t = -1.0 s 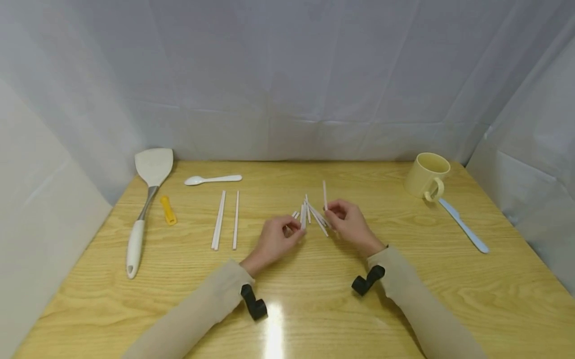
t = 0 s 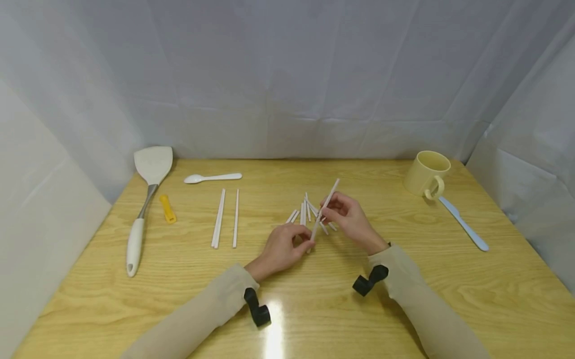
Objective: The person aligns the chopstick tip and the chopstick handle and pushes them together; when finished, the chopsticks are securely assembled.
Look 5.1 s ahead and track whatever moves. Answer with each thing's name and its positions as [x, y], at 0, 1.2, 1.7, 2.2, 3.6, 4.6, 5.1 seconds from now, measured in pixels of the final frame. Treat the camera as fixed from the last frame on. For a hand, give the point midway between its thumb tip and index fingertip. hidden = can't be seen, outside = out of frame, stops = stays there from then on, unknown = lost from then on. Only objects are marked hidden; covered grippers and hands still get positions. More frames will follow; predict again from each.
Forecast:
white chopstick handle: [315, 228] [315, 230] [320, 243] [303, 231] [259, 236] [239, 233] [239, 232]
white chopstick tip: [331, 194] [325, 196] [321, 199] [302, 189] [266, 207] [239, 204] [239, 203]
left hand: [306, 240] [305, 242] [316, 239] [299, 229] [255, 234] [236, 233] [249, 222]
right hand: [313, 207] [310, 212] [310, 211] [314, 210] [321, 217] stops

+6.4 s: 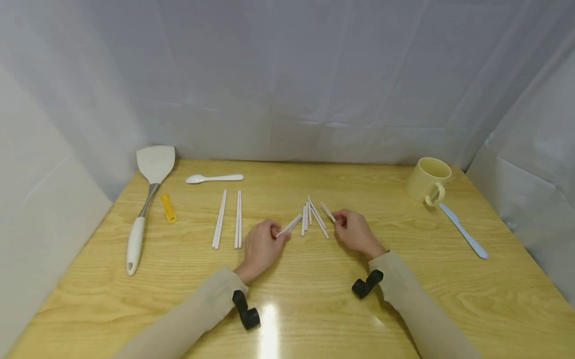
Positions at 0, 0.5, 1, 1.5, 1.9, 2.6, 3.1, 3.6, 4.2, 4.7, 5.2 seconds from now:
white chopstick handle: [289, 226] [304, 228] [304, 228] [306, 232] [308, 234] [309, 236] [311, 239] [315, 258] [296, 245] [269, 232] [262, 234]
white chopstick tip: [329, 212] [341, 207] [338, 202] [337, 202] [333, 205] [328, 204] [324, 204] [312, 214] [299, 204] [271, 194] [265, 206]
left hand: [280, 230] [290, 231] [290, 234] [295, 241] [296, 245] [297, 248] [301, 250] [311, 253] [293, 240] [267, 225] [259, 231]
right hand: [325, 217] [324, 212] [318, 206] [317, 208] [314, 213] [309, 215] [308, 213] [302, 219] [312, 215] [317, 217] [316, 220]

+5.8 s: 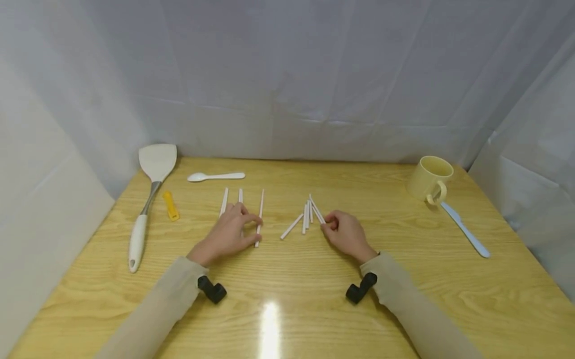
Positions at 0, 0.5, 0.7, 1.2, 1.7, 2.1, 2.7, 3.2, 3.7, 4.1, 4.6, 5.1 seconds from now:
white chopstick handle: [291, 226] [294, 225] [295, 223] [297, 222] [303, 223] [311, 230] [315, 232] [316, 232] [314, 233] [315, 235] [316, 245] [299, 235]
white chopstick tip: [318, 212] [318, 213] [317, 213] [317, 212] [319, 209] [336, 197] [334, 196] [329, 196] [324, 199] [325, 197] [320, 203] [303, 196]
left hand: [256, 228] [276, 226] [283, 226] [283, 227] [292, 230] [303, 239] [307, 242] [306, 243] [305, 243] [306, 242] [311, 240] [294, 230]
right hand: [315, 222] [315, 222] [315, 222] [316, 219] [316, 214] [317, 209] [316, 208] [313, 212] [310, 214] [310, 214] [308, 216] [313, 217]

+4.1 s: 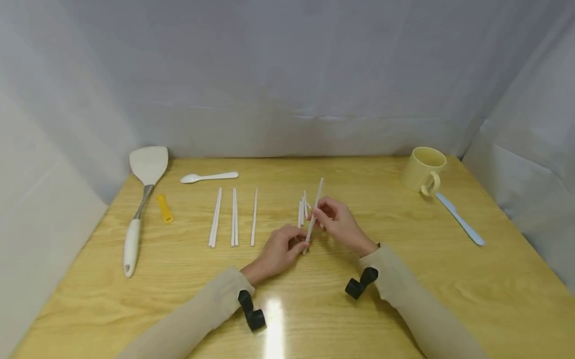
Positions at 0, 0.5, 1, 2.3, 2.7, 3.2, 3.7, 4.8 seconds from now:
white chopstick handle: [310, 231] [311, 241] [293, 232] [263, 228] [257, 225] stops
white chopstick tip: [319, 193] [314, 199] [297, 193] [258, 201] stops
white chopstick tip: [310, 212] [310, 212] [310, 212] [315, 214] [319, 212] [333, 197] [337, 201] [338, 200]
left hand: [302, 239] [306, 236] [290, 227] [263, 227] [255, 224] [276, 224] [296, 227] [284, 225]
right hand: [305, 211] [303, 213] [308, 213] [311, 219] [317, 216] [322, 209] stops

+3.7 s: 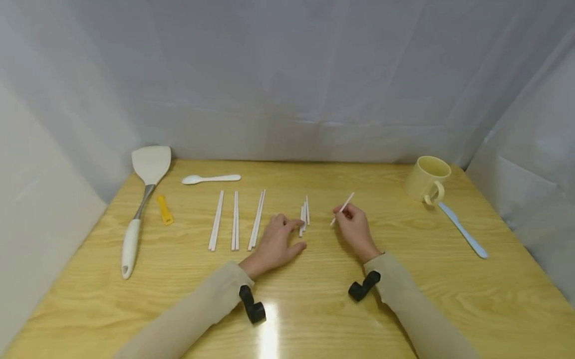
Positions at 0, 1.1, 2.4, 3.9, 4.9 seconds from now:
white chopstick handle: [301, 221] [296, 228] [311, 236] [312, 235] [315, 247]
white chopstick tip: [342, 208] [342, 208] [332, 200] [329, 200] [320, 204]
left hand: [298, 232] [286, 229] [304, 243] [303, 243] [308, 240]
right hand: [327, 211] [325, 212] [315, 206] [311, 211] [309, 217]

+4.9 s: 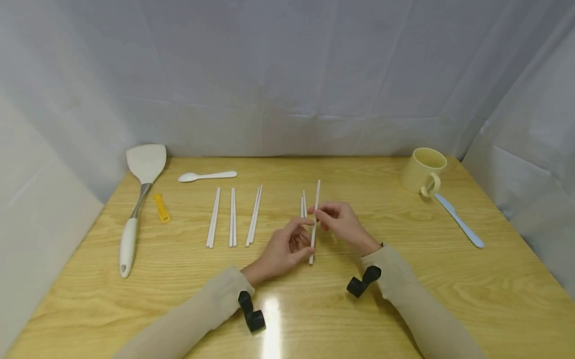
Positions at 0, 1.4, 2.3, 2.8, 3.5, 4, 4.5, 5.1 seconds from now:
white chopstick handle: [313, 242] [279, 228] [280, 228] hidden hidden hidden hidden hidden
white chopstick tip: [317, 199] [281, 199] stops
white chopstick handle: [302, 208] [302, 208] [302, 208] [302, 212] [297, 221] [306, 216] [310, 221] [306, 217]
white chopstick tip: [305, 204] [305, 204] [305, 204] [306, 205] [312, 203] [311, 195] [325, 189] [332, 181]
left hand: [305, 235] [274, 222] [281, 222] [298, 226] [290, 232] [290, 230] [294, 224] [298, 227]
right hand: [306, 213] [308, 213] [310, 208] [300, 209] [305, 213] [310, 208] [315, 194] [317, 187]

